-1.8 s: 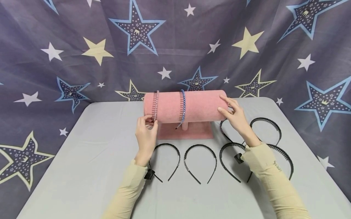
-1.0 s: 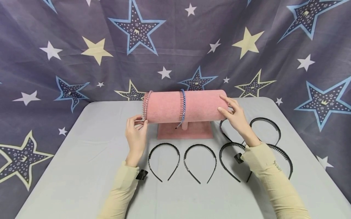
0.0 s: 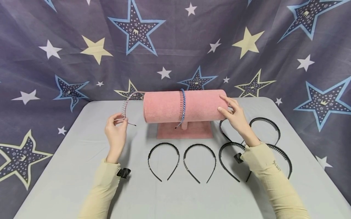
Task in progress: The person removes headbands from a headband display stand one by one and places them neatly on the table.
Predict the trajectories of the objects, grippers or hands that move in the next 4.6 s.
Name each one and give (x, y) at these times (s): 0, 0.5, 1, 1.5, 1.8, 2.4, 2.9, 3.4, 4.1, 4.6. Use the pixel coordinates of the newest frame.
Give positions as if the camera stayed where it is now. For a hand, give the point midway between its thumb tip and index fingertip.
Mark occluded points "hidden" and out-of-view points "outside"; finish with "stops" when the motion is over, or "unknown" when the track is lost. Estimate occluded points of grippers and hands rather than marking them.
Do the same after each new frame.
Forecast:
pink toothed headband: (132, 107) (129, 110) (127, 115) (129, 119) (129, 120) (131, 123) stops
left hand: (121, 116) (111, 116) (108, 116) (110, 115) (111, 117) (113, 119) (114, 121) (114, 122) (118, 116) (140, 117)

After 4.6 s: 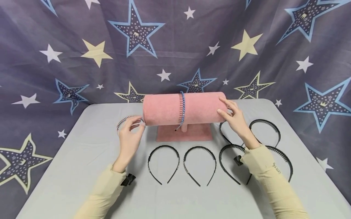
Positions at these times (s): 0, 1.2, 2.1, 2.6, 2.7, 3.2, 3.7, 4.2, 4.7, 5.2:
blue toothed headband: (182, 109) (182, 109) (183, 109) (183, 109) (182, 108) (173, 108) (166, 109) (159, 108) (153, 108) (147, 109)
left hand: (139, 120) (177, 120) (179, 118) (177, 118) (177, 118) (169, 119) (160, 119) (155, 120) (149, 120) (143, 120)

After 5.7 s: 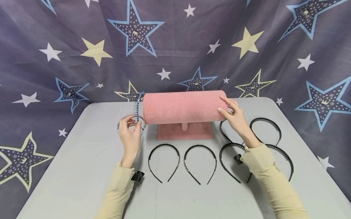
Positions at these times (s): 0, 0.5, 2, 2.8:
blue toothed headband: (139, 108) (134, 110) (124, 129) (123, 146)
left hand: (134, 119) (123, 119) (103, 133) (103, 145)

